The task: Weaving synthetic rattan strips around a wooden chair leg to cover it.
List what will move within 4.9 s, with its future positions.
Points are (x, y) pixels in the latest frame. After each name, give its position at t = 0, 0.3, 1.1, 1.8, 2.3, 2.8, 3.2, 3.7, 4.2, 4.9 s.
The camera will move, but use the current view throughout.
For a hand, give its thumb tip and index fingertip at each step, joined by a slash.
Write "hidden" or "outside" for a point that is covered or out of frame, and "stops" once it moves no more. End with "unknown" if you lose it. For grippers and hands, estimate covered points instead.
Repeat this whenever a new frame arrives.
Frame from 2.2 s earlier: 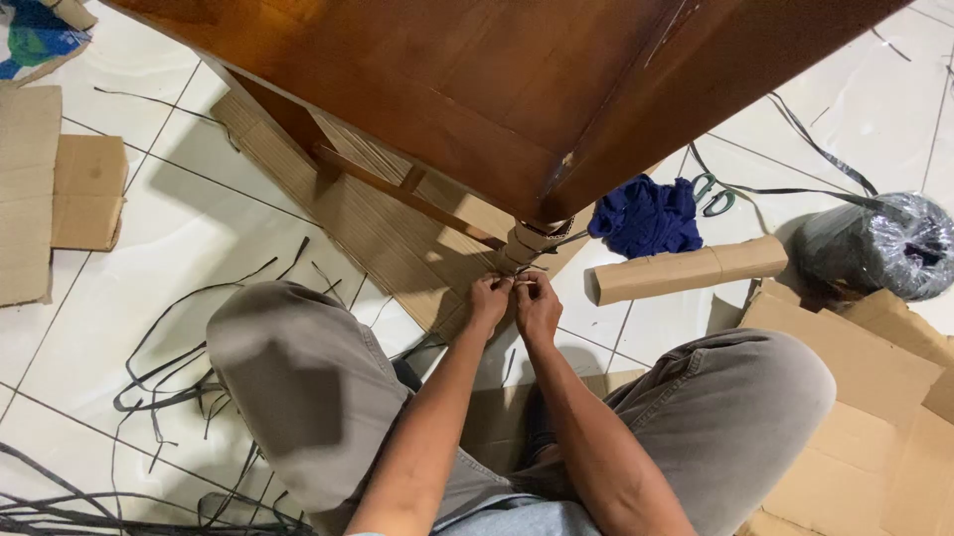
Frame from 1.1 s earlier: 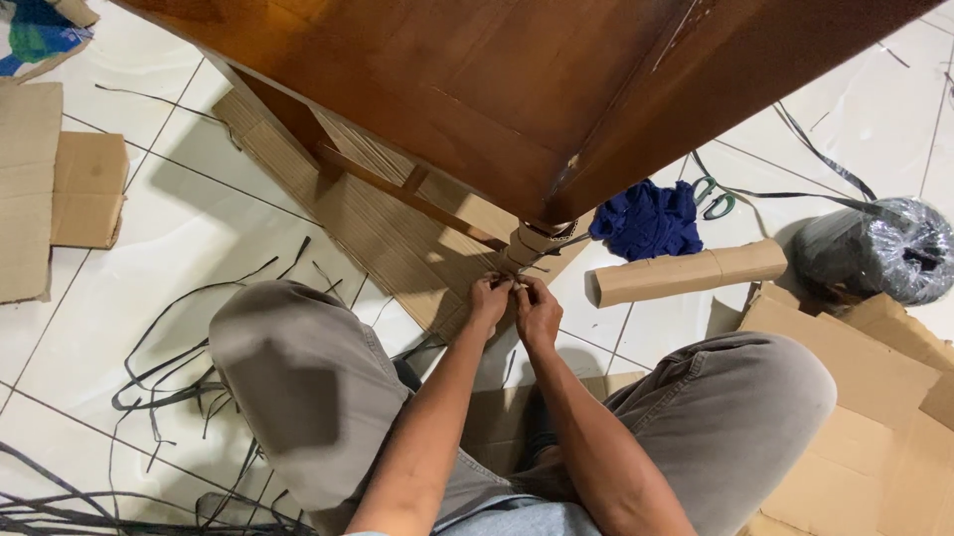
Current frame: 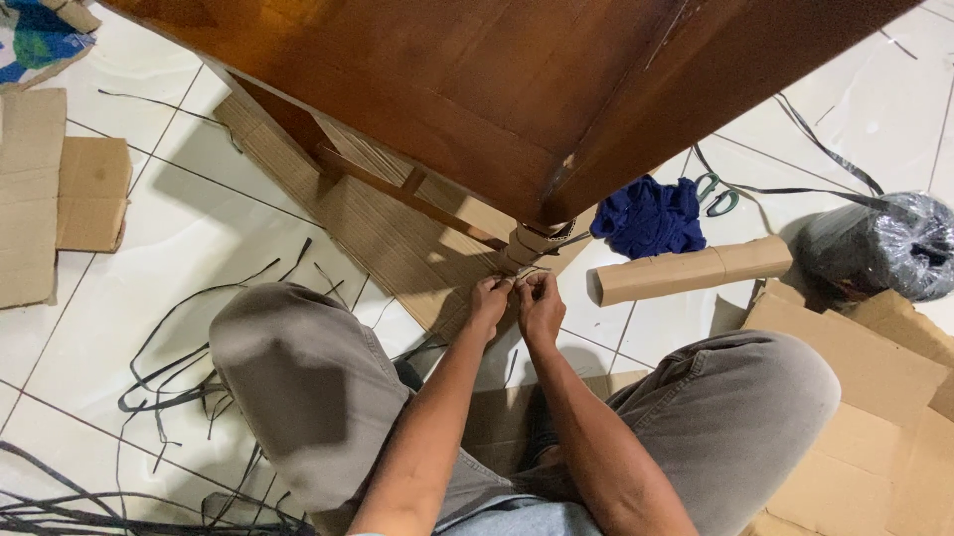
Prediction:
wooden chair: (502, 83) (502, 83) (502, 83) (502, 83) (502, 83) (502, 83) (502, 83) (502, 83) (476, 61) (496, 30)
left hand: (509, 278)/(505, 279) (512, 276)/(501, 279) (499, 282)/(501, 281) (506, 283)/(510, 286) (497, 275)/(495, 283) (493, 270)/(491, 277) (499, 273)/(494, 276) (451, 208)/(448, 210) (254, 92)/(261, 86) (231, 10)/(226, 15)
right hand: (521, 283)/(528, 283) (520, 285)/(521, 282) (512, 291)/(512, 286) (515, 285)/(514, 284) (520, 283)/(519, 281) (531, 285)/(534, 288) (541, 283)/(541, 290) (610, 229)/(608, 230) (555, 213)/(631, 169) (611, 123)/(666, 88)

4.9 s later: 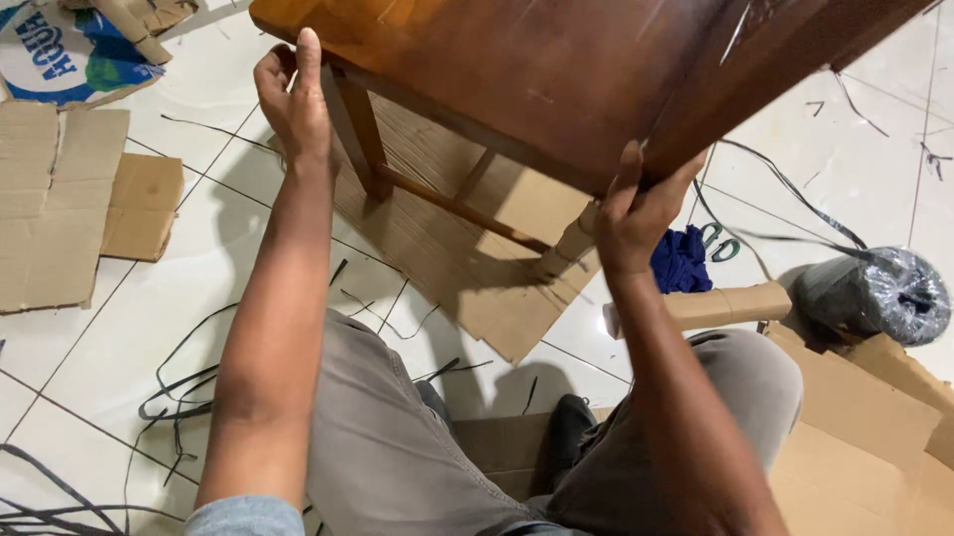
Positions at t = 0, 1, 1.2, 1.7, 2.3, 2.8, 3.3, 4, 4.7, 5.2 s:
wooden chair: (529, 74) (525, 86) (537, 91) (541, 106) (540, 120) stops
folded cardboard sleeve: (704, 308) (704, 308) (704, 308) (704, 308) (704, 308) (712, 305) (706, 301) (704, 285) (702, 285) (660, 292)
left hand: (306, 43)/(294, 48) (319, 81)/(342, 82) (337, 123)/(335, 108) (387, 230)/(381, 218) (531, 303)/(493, 268) (561, 352)/(560, 331) (562, 352)/(560, 337) (563, 349)/(563, 335) (559, 349)/(561, 336) (555, 343)/(556, 329)
right hand: (636, 152)/(683, 125) (707, 144)/(723, 122) (730, 132)/(728, 120) (766, 134)/(728, 132) (619, 284)/(632, 285) (602, 306)/(620, 299) (611, 316)/(612, 312) (625, 313)/(630, 321) (628, 340)/(660, 355) (605, 322)/(612, 328)

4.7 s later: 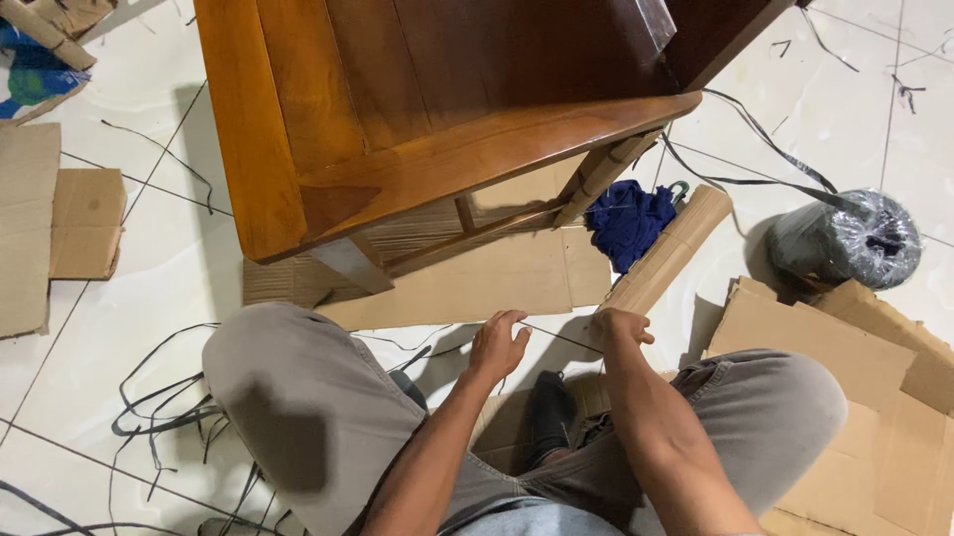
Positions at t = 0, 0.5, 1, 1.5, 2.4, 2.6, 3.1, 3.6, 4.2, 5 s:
wooden chair: (455, 104) (455, 104) (455, 104) (455, 104) (455, 104) (455, 104) (432, 101) (433, 74) (436, 60) (431, 102)
folded cardboard sleeve: (665, 253) (623, 266) (487, 282) (315, 318) (297, 270) (302, 267) (315, 262) (319, 219) (356, 222) (371, 283)
left hand: (523, 332)/(526, 319) (518, 327)/(519, 313) (505, 307)/(483, 267) (396, 304)/(343, 275) (388, 259)/(366, 249) (378, 256)/(373, 248) (390, 256)/(373, 249) (382, 227)/(369, 229) (405, 223)/(394, 233) (432, 264)/(381, 233)
right hand: (601, 314)/(634, 326) (577, 298)/(585, 304) (456, 347)/(476, 318) (384, 334)/(401, 315) (372, 287)/(385, 280) (366, 283)/(375, 268) (419, 229)/(473, 179) (435, 183)/(477, 123) (492, 166)/(503, 110) (407, 277)/(414, 225)

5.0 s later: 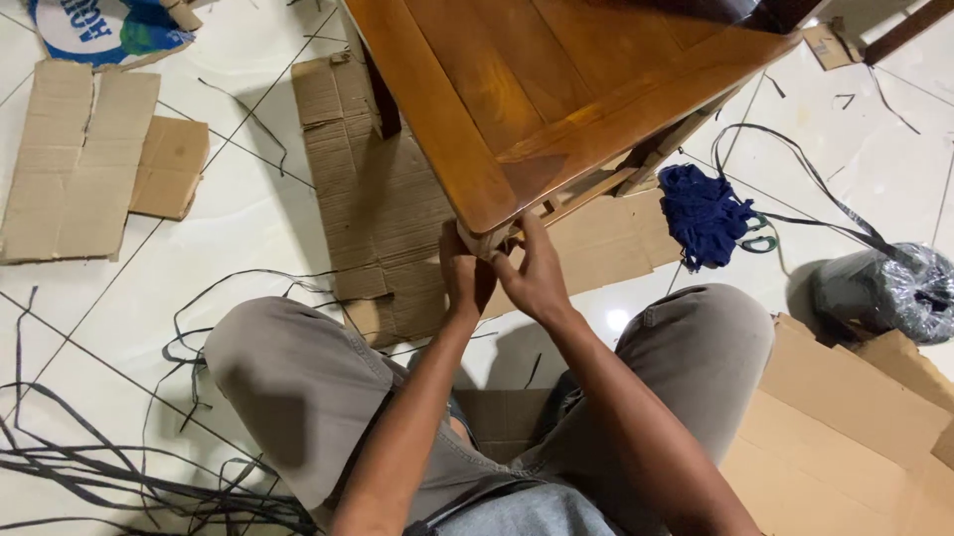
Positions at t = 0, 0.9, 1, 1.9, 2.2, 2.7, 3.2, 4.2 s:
left hand: (507, 254)/(465, 217) (483, 257)/(454, 198) (492, 259)/(453, 202) (459, 307)/(440, 267) (418, 312)/(387, 304) (401, 313)/(383, 310) (306, 325)/(297, 330) (336, 327)/(335, 324)
right hand: (492, 257)/(507, 209) (466, 259)/(498, 229) (467, 259)/(498, 229) (476, 327)/(502, 320) (446, 340)/(486, 340) (445, 336)/(458, 327) (444, 335)/(450, 325) (429, 357)/(417, 346)

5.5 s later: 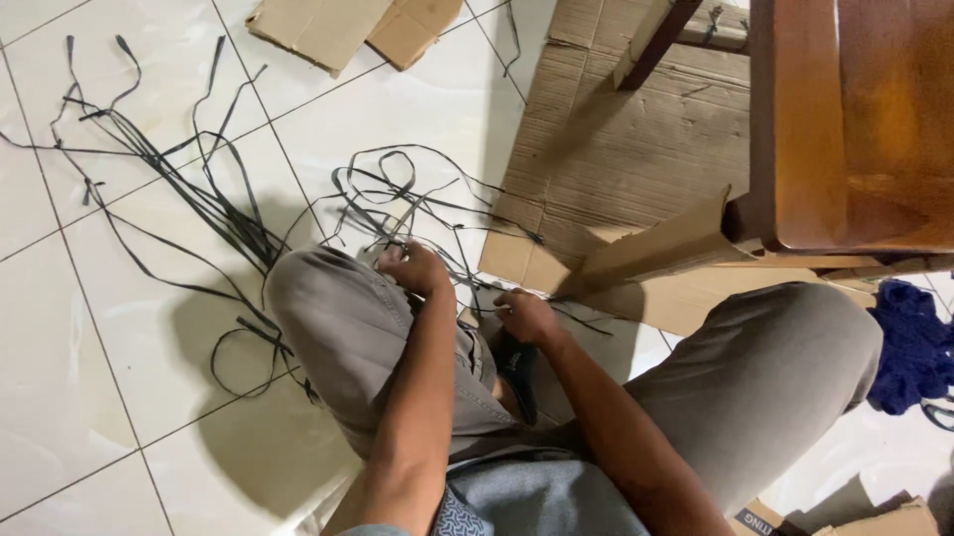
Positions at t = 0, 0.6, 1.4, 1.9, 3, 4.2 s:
folded cardboard sleeve: (659, 247) (659, 247) (659, 247) (659, 247) (659, 247) (663, 223)
black rattan strip: (566, 314) (497, 298) (513, 273) (502, 268) (533, 234) (586, 297)
left hand: (408, 241)/(388, 247) (482, 286)/(463, 278) (511, 269)/(508, 260) (463, 256)/(444, 247) (530, 237)/(519, 229) (668, 271)/(657, 189)
right hand: (501, 315)/(497, 308) (500, 310)/(497, 302) (514, 278)/(514, 278) (515, 290)/(514, 284) (554, 235)/(544, 236) (597, 311)/(598, 313)

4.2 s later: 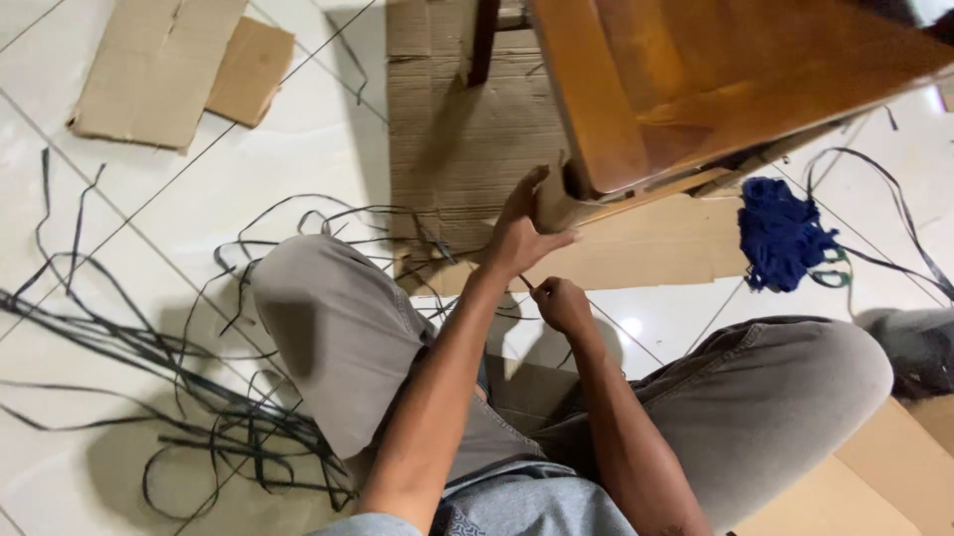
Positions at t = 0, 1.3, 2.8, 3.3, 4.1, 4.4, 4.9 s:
folded cardboard sleeve: (549, 205) (549, 220) (536, 229) (537, 225) (540, 228) (547, 223) (560, 212)
black rattan strip: (526, 281) (563, 226) (541, 206) (532, 207) (527, 222) (534, 221) (547, 230)
left hand: (579, 241)/(546, 168) (589, 214)/(551, 177) (554, 149)/(558, 140) (500, 211)/(503, 207) (530, 227)/(528, 223) (547, 228)/(546, 225) (557, 234)/(555, 237)
right hand: (538, 293)/(540, 294) (573, 222)/(582, 199) (558, 213)/(581, 215) (550, 215)/(576, 223) (547, 212)/(575, 224) (557, 220)/(588, 187) (566, 240)/(554, 242)

